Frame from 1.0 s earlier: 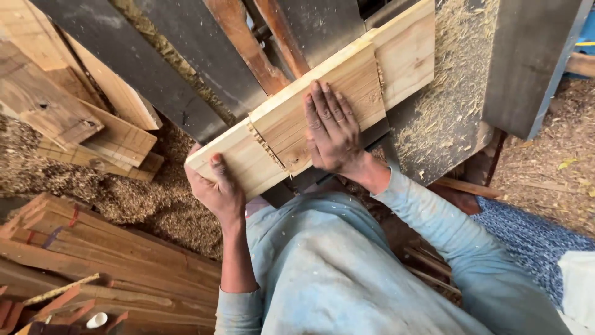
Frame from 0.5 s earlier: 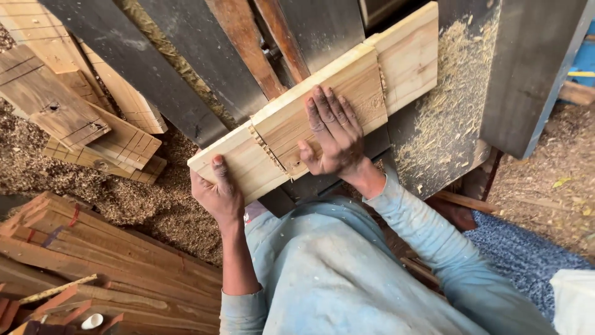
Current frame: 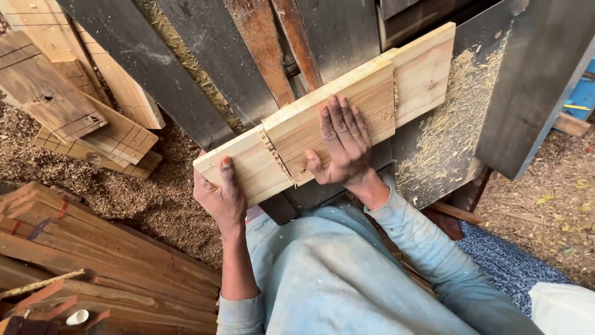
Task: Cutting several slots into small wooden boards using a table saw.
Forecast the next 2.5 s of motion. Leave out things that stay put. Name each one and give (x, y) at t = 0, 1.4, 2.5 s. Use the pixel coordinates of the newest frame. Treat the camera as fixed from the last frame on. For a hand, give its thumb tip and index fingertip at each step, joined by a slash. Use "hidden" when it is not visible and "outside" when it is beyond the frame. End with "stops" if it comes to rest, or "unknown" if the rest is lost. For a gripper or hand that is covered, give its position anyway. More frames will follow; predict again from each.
pale wooden board with slots: (327, 123) (342, 123) (349, 113)
left hand: (225, 160)/(212, 146) (219, 161)/(224, 176) (224, 165)/(215, 146)
right hand: (312, 149)/(325, 106) (323, 158)/(341, 110) (332, 164)/(358, 115)

